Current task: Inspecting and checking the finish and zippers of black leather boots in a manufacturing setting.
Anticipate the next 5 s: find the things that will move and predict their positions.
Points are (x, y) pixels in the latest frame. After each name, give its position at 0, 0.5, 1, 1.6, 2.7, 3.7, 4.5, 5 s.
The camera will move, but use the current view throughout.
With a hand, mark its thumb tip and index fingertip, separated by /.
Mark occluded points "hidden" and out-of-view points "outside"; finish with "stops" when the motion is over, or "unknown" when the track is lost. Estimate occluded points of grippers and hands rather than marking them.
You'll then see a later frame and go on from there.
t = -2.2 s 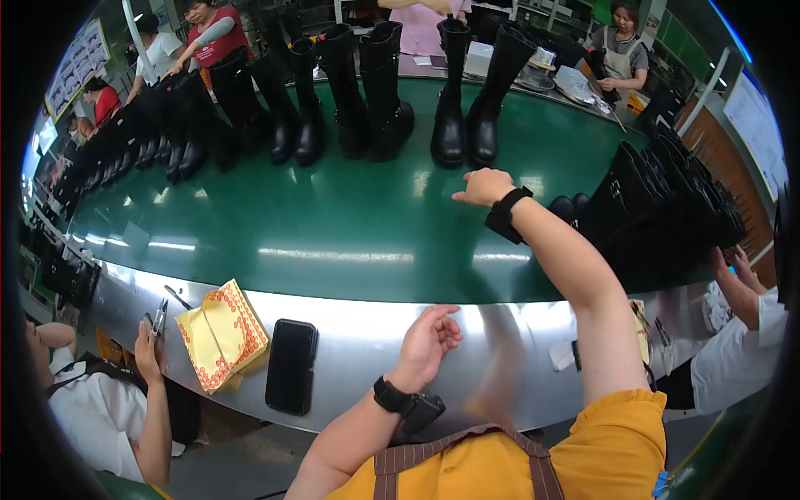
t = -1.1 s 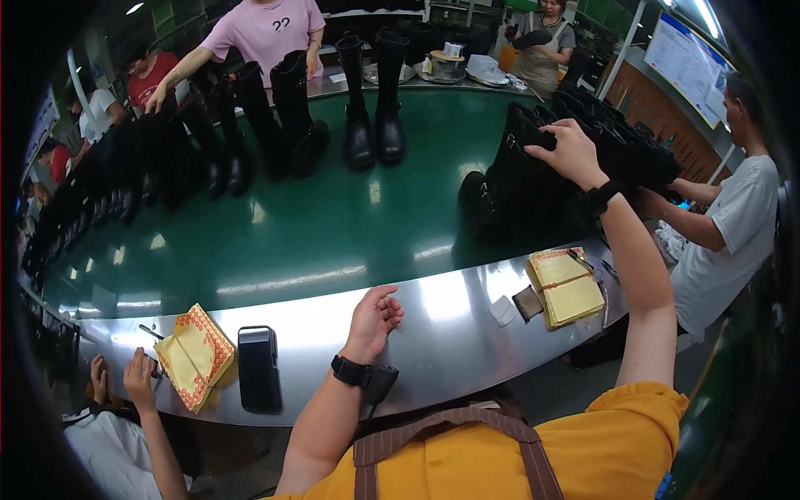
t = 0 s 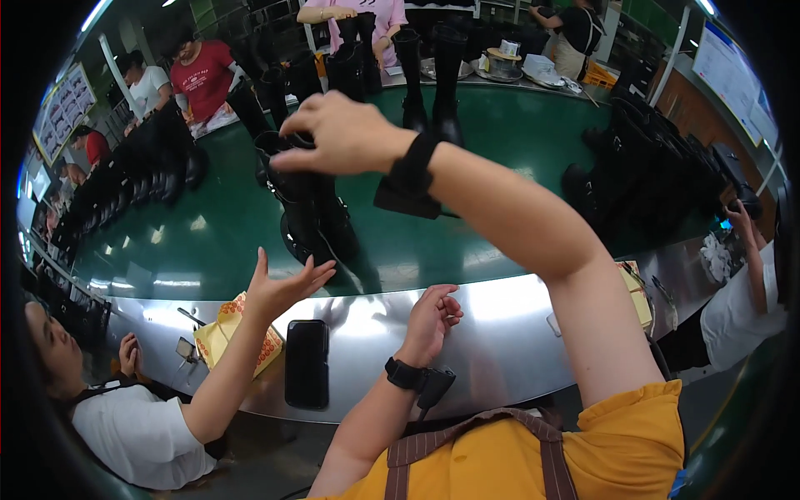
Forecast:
pair of black leather boots: (306, 200) (98, 338) stops
black quilted leather boot: (606, 197) (606, 197) (606, 197) (606, 197) (543, 255) (407, 287) (381, 298) (373, 302)
black quilted leather boot: (612, 169) (612, 169) (612, 169) (612, 169) (558, 266) (543, 253) (601, 265) (614, 281)
right hand: (281, 168)/(293, 132) (452, 162)/(466, 146) (444, 159)/(467, 144) (466, 179)/(470, 168) (619, 257)/(629, 219) (597, 315)/(600, 312) (574, 344)/(595, 327) (448, 355)/(453, 357)

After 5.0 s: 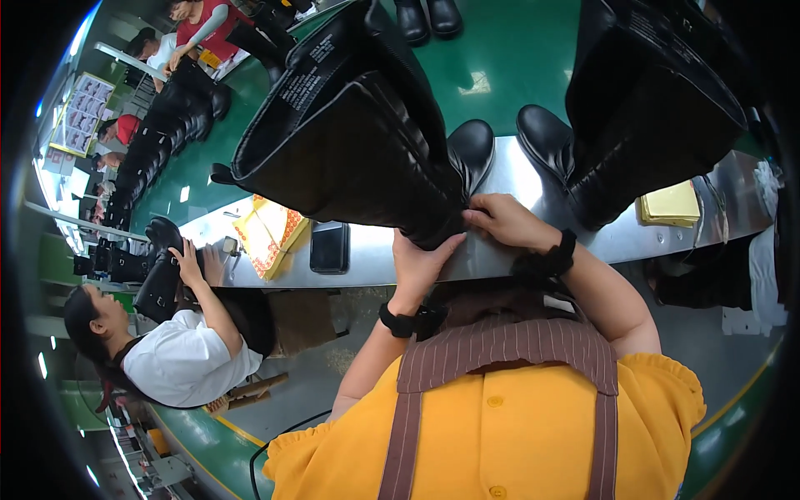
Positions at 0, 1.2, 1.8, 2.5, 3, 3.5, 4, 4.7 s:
black quilted leather boot: (375, 150) (384, 90) (381, 136) (395, 130) (395, 130) (395, 130) (404, 131) (384, 116)
black quilted leather boot: (631, 125) (631, 125) (631, 125) (631, 125) (623, 114) (607, 102) (599, 111) (570, 78)
left hand: (459, 234)/(433, 212) (386, 86)/(385, 47) (457, 220)/(425, 192) (517, 209)/(518, 194) (567, 186)/(564, 202) (581, 205)/(585, 195) (477, 233)/(452, 191) (450, 124)/(457, 110)
right hand: (467, 213)/(475, 217) (431, 127)/(436, 155) (443, 93)/(463, 144) (604, 221)/(629, 189) (581, 210)/(586, 189) (563, 216)/(573, 186) (551, 217)/(561, 177) (538, 117)/(515, 109)

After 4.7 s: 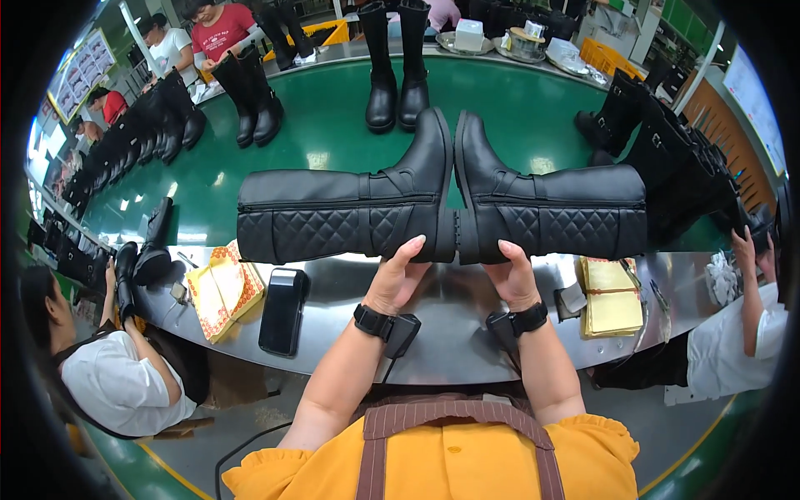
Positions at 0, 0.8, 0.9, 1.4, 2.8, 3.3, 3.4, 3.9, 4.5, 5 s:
black quilted leather boot: (356, 215) (471, 251) (483, 258) (464, 307) (414, 133) (410, 142) (411, 141) (423, 141) (416, 215) (435, 301)
black quilted leather boot: (544, 210) (560, 242) (557, 237) (542, 296) (496, 130) (500, 134) (500, 134) (498, 138) (529, 153) (497, 217)
left hand: (419, 238)/(428, 223) (395, 238)/(392, 215) (391, 229)/(388, 208) (403, 233)/(433, 229) (384, 214)/(401, 207) (388, 221)/(387, 209) (389, 220)/(387, 208) (392, 225)/(406, 212) (387, 281)/(333, 266) (362, 311)/(310, 260)
right hand: (503, 241)/(483, 229) (500, 243)/(494, 226) (515, 230)/(501, 214) (510, 235)/(484, 230) (525, 219)/(506, 210) (523, 225)/(508, 216) (524, 222)/(508, 214) (523, 225)/(501, 214) (559, 239)/(544, 231) (584, 262)/(562, 250)

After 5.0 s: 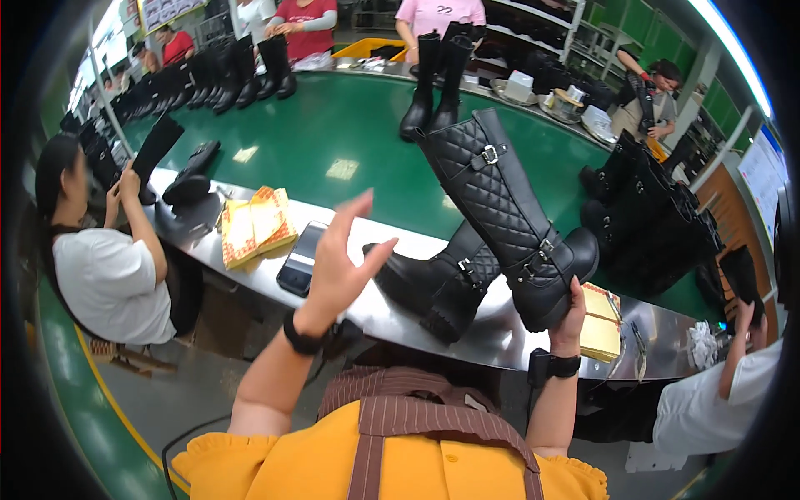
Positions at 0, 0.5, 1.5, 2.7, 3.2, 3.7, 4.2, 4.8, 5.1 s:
black quilted leather boot: (444, 281) (444, 281) (444, 281) (444, 281) (444, 281) (426, 265) (460, 157) (456, 160) (451, 161)
black quilted leather boot: (510, 222) (510, 237) (520, 238) (524, 240) (557, 224) (462, 201) (583, 160) (516, 175) (512, 177)
left hand: (398, 249)/(371, 198) (448, 200)/(432, 164) (441, 216)/(460, 179) (436, 211)/(411, 143) (400, 294)/(357, 278) (417, 281)/(374, 256) (413, 193)/(425, 197) (414, 205)/(431, 207) (411, 204)/(427, 205)
right hand: (574, 279)/(556, 267) (583, 286)/(567, 273) (602, 290)/(586, 277) (597, 286)/(582, 273) (566, 292)/(545, 275) (507, 273)/(483, 264) (570, 234)/(553, 210) (527, 240)/(510, 231) (526, 238)/(510, 230)

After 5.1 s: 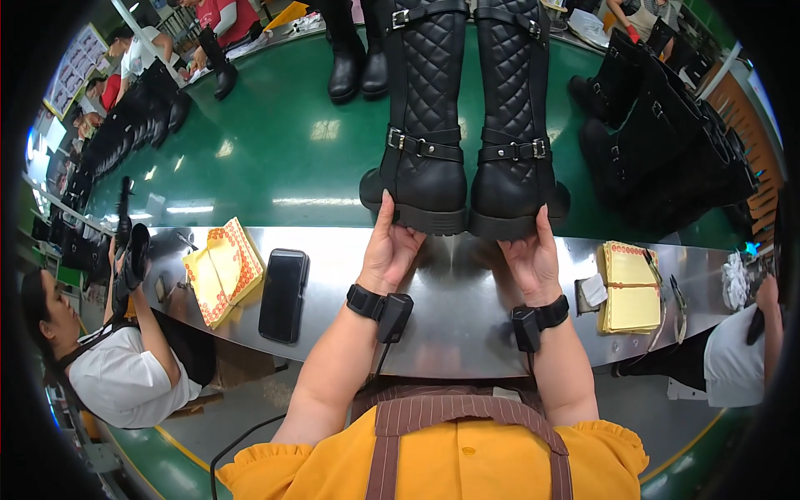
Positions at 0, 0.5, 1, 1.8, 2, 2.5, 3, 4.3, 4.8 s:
black quilted leather boot: (422, 119) (425, 118) (424, 104) (438, 123) (420, 124) (464, 179) (446, 26) (428, 19) (428, 19)
black quilted leather boot: (512, 122) (516, 121) (517, 107) (512, 137) (526, 157) (543, 149) (482, 18) (469, 22) (469, 22)
pair of black leather boots: (635, 137) (635, 137) (635, 137) (635, 137) (635, 137) (635, 137) (635, 137) (633, 142) (604, 103)
left hand: (383, 194)/(407, 184) (386, 194)/(408, 186) (387, 193)/(404, 182) (392, 197)/(432, 172) (423, 202)/(447, 174) (437, 215)/(462, 207) (437, 235)/(454, 233) (436, 221)/(450, 222) (448, 223)/(458, 226)
right hand: (546, 207)/(522, 194) (549, 206)/(524, 195) (548, 205)/(524, 191) (495, 230)/(519, 190) (509, 273)/(524, 191) (509, 236)/(505, 185) (447, 88)/(466, 62) (666, 130)/(682, 109) (627, 33)/(642, 20)

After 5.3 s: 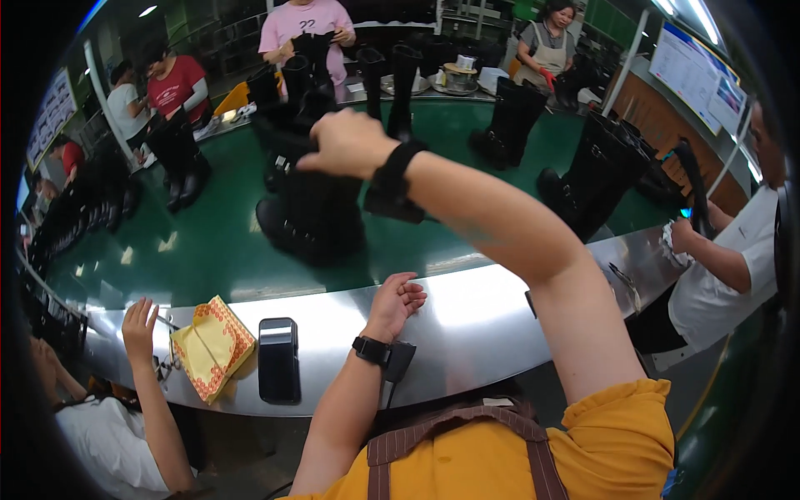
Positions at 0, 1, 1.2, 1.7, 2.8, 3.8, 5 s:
pair of black leather boots: (306, 187) (85, 327) stops
black buckled leather boot: (502, 127) (508, 131) (506, 131) (509, 133) (422, 283) (428, 285) (428, 285)
black buckled leather boot: (518, 122) (517, 121) (515, 123) (531, 147) (500, 283) (503, 280) (503, 276)
left hand: (405, 276)/(414, 275) (403, 286)/(413, 284) (403, 285)/(414, 283) (418, 270)/(424, 269) (430, 291)/(433, 268) (384, 338)/(388, 332) unknown
right hand: (308, 154)/(320, 133) (513, 105)/(525, 87) (521, 104)/(532, 88) (536, 97)/(550, 89) (470, 356)/(491, 313) (474, 343)/(489, 309) (474, 349)/(501, 305)

